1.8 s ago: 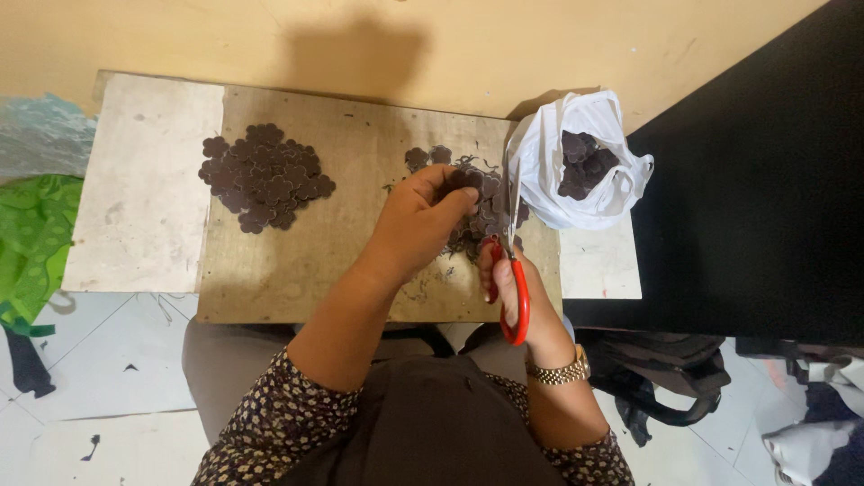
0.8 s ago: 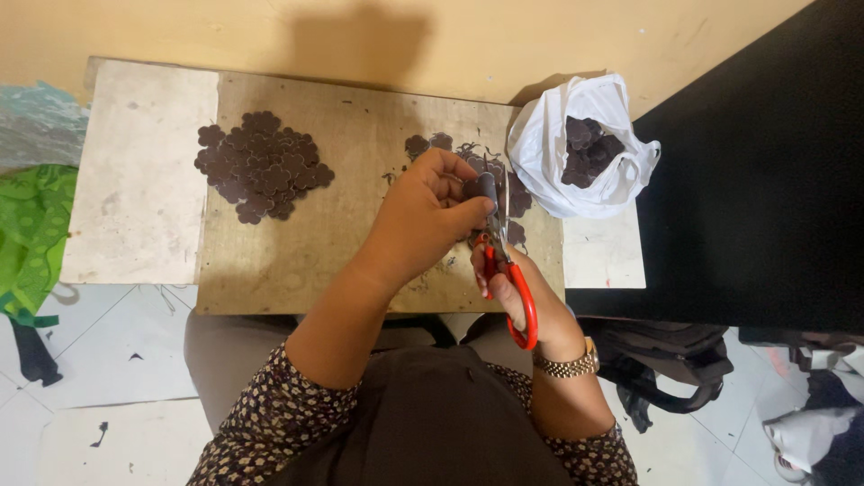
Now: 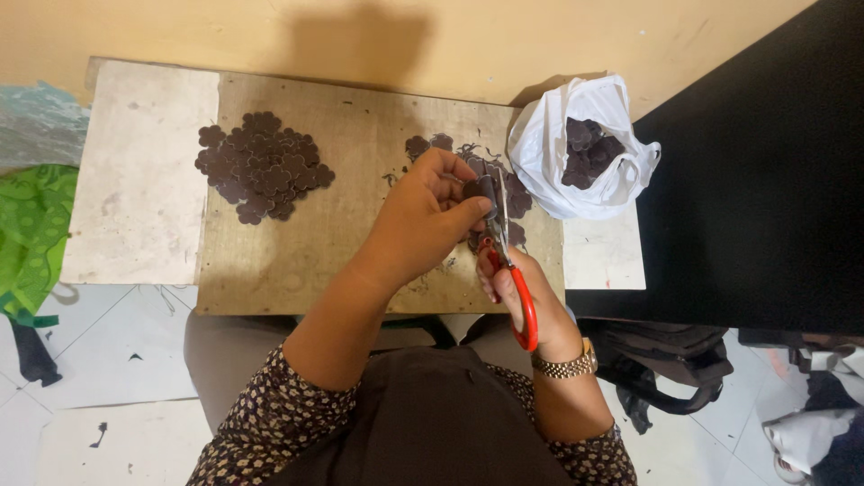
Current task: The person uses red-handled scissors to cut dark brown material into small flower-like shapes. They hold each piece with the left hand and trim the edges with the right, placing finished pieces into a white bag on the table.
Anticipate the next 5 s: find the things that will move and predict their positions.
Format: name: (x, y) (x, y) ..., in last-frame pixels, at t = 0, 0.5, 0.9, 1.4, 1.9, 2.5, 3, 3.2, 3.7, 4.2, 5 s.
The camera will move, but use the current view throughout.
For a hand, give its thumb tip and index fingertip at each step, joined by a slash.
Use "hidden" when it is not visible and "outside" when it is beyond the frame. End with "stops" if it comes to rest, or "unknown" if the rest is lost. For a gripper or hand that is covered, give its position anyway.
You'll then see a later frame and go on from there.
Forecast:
dark brown flower cutout: (479, 193) (481, 196) (479, 195) (482, 197) (493, 202) (496, 206) (492, 206) (494, 205) (502, 205) (504, 204) (491, 202)
left hand: (487, 204)/(473, 180) (489, 207)/(473, 182) (482, 205)/(471, 181) (484, 209)/(472, 182) (494, 214)/(482, 204) (497, 216)/(490, 213) (491, 213)/(487, 210) (493, 213)/(489, 210) (502, 210)/(498, 206) (503, 209)/(497, 199) (494, 199)/(492, 198)
right hand: (504, 272)/(492, 284) (508, 280)/(479, 277) (505, 276)/(493, 283) (500, 287)/(483, 278) (509, 289)/(470, 266) (504, 289)/(465, 249) (506, 295)/(472, 269) (501, 284)/(477, 266) (519, 281)/(479, 267) (513, 268)/(478, 257) (508, 261)/(488, 270)

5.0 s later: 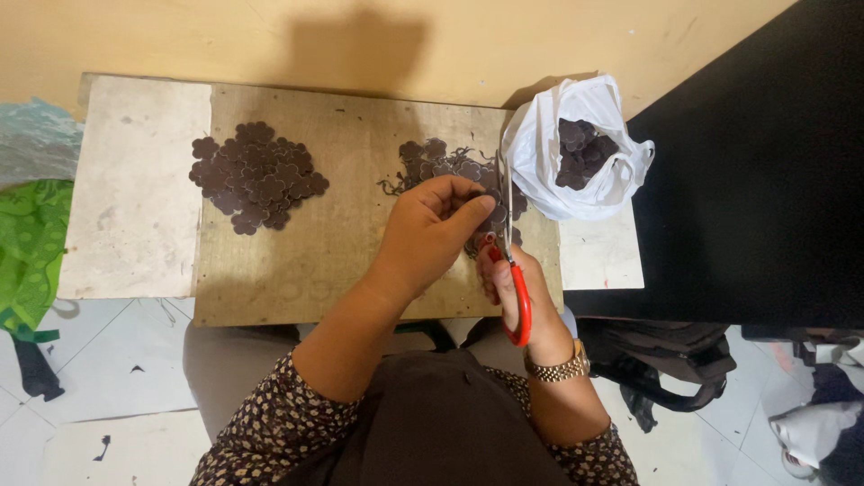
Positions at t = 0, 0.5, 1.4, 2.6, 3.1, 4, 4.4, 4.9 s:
red-handled scissors: (508, 251) (502, 255) (506, 252) (504, 246) (491, 250) (514, 253) (535, 270) (529, 269)
dark brown flower cutout: (485, 207) (481, 209) (483, 208) (481, 209) (483, 190) (265, 193) stops
left hand: (488, 203)/(486, 202) (484, 205)/(482, 205) (484, 203)/(485, 205) (483, 203)/(485, 204) (478, 208)/(481, 173) (340, 250)/(275, 221) (425, 274)/(377, 217) (447, 207)/(421, 167)
right hand: (503, 265)/(484, 274) (503, 277)/(476, 275) (498, 264)/(481, 279) (492, 260)/(482, 275) (465, 256)/(468, 273) (488, 254)/(487, 265) (512, 258)/(506, 278) (502, 256)/(499, 274)

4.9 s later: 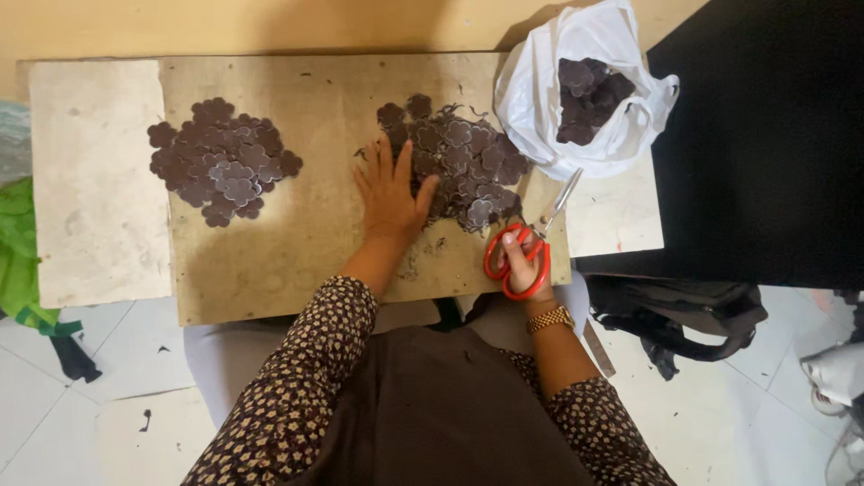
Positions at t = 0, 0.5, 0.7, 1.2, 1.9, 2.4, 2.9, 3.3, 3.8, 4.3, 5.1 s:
red-handled scissors: (535, 236) (534, 234) (534, 234) (535, 233) (602, 98) (671, 168) (666, 183) (647, 188) (658, 179) (648, 174) (546, 181)
dark brown flower cutout: hidden hidden (401, 163) (400, 187) (487, 115) (507, 193) (506, 199) (505, 172) (517, 163) (514, 160) (487, 107)
left hand: (441, 174)/(408, 131) (424, 163)/(417, 153) (423, 165)/(414, 156) (413, 185)/(408, 179) (451, 106)/(464, 104) (475, 192)/(485, 199) (477, 198)/(481, 204) (489, 193)/(476, 156) (448, 313)/(430, 301) (456, 333)/(453, 305) (473, 122)/(482, 102)
right hand: (504, 224)/(502, 243) (503, 221)/(502, 237) (502, 218)/(499, 235) (503, 213)/(494, 234) (507, 121)/(538, 121) (551, 176)/(577, 180) (537, 179)/(577, 182) (538, 185)/(571, 191) (547, 175)/(581, 183) (544, 175)/(574, 182) (484, 202)/(499, 200)

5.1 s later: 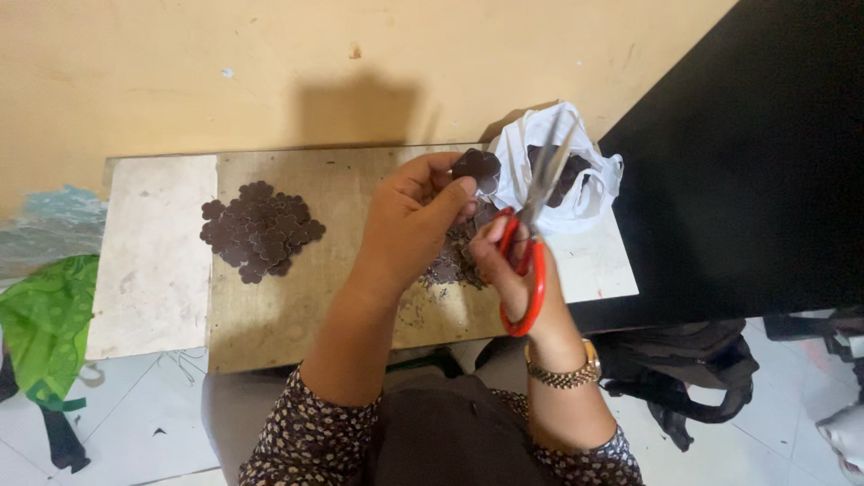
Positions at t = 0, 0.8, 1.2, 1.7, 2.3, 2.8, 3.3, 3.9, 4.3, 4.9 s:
red-handled scissors: (525, 227) (495, 246) (493, 246) (491, 247) stops
dark brown flower cutout: (475, 171) (482, 177) (484, 176) (484, 177) (478, 176) (476, 180) (470, 184) (478, 189) (476, 189) (480, 195)
left hand: (466, 182)/(471, 168) (476, 189)/(473, 190) (478, 190)/(472, 192) (478, 190)/(474, 191) (472, 187)/(467, 190) (468, 190)/(465, 195) (464, 194)/(459, 198) (469, 199)/(464, 202) (467, 199)/(464, 202) (474, 206)/(469, 207)
right hand: (477, 246)/(490, 243) (461, 270)/(453, 253) (461, 268)/(459, 256) (461, 275)/(454, 249) (484, 265)/(457, 261) (483, 274)/(464, 272) (482, 276)/(468, 275) (485, 280)/(465, 270) (484, 281)/(466, 270) (484, 284)/(449, 251)

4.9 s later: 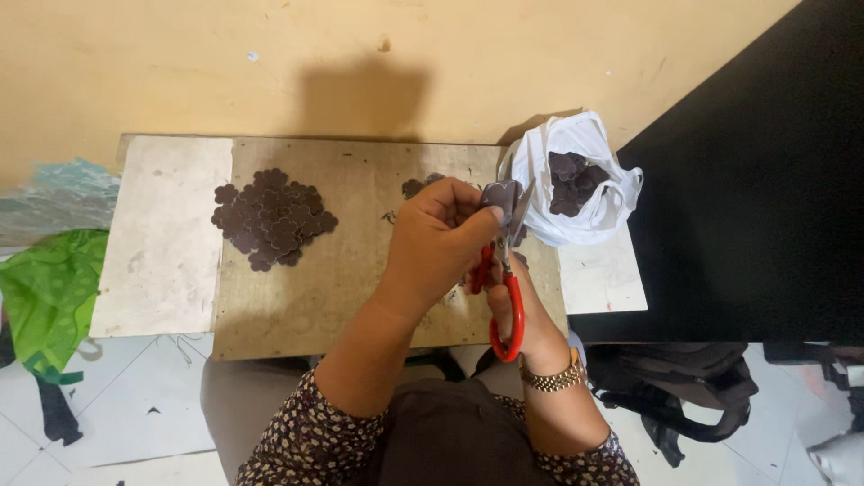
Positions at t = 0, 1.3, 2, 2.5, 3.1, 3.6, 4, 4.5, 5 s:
dark brown flower cutout: (501, 201) (492, 198) (496, 204) (492, 205) (501, 216) (497, 218) stops
left hand: (495, 211)/(488, 212) (489, 210)/(483, 206) (495, 215)/(493, 216) (489, 212)/(489, 212) (500, 222)/(499, 227) (497, 223)/(496, 223) (501, 229)/(502, 231) (503, 227)/(500, 224) (495, 225)/(496, 228)
right hand: (500, 292)/(464, 254) (500, 295)/(462, 254) (509, 293)/(471, 243) (509, 293)/(473, 270) (514, 314)/(474, 241) (512, 306)/(474, 270) (513, 306)/(472, 249) (516, 300)/(472, 254) (514, 304)/(471, 266)

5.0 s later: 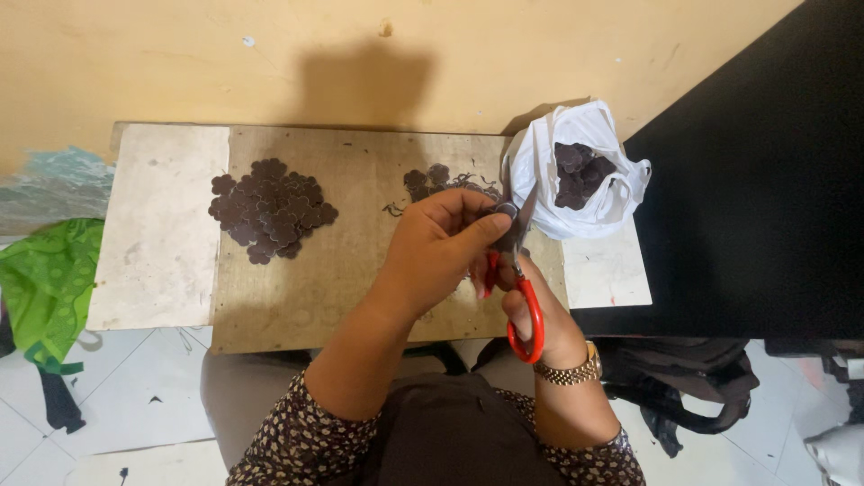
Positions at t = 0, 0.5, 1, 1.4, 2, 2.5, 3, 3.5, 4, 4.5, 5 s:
dark brown flower cutout: (502, 219) (500, 221) (497, 210) (493, 213) (491, 207) (481, 214) (483, 213) (483, 210) (476, 205) (472, 203) (468, 200)
left hand: (499, 219)/(500, 222) (498, 221)/(498, 221) (493, 211)/(495, 206) (489, 212)/(492, 211) (492, 208)/(495, 204) (491, 213)/(489, 211) (492, 210)/(489, 212) (490, 206)/(488, 210) (486, 206)/(485, 202) (484, 207)/(480, 198) (481, 207)/(477, 193)
right hand: (519, 301)/(474, 260) (523, 300)/(474, 269) (511, 276)/(479, 269) (519, 282)/(478, 272) (513, 273)/(486, 281) (507, 286)/(472, 250) (507, 285)/(472, 260) (506, 272)/(477, 268) (507, 277)/(488, 279) (503, 276)/(490, 283) (495, 272)/(490, 288)

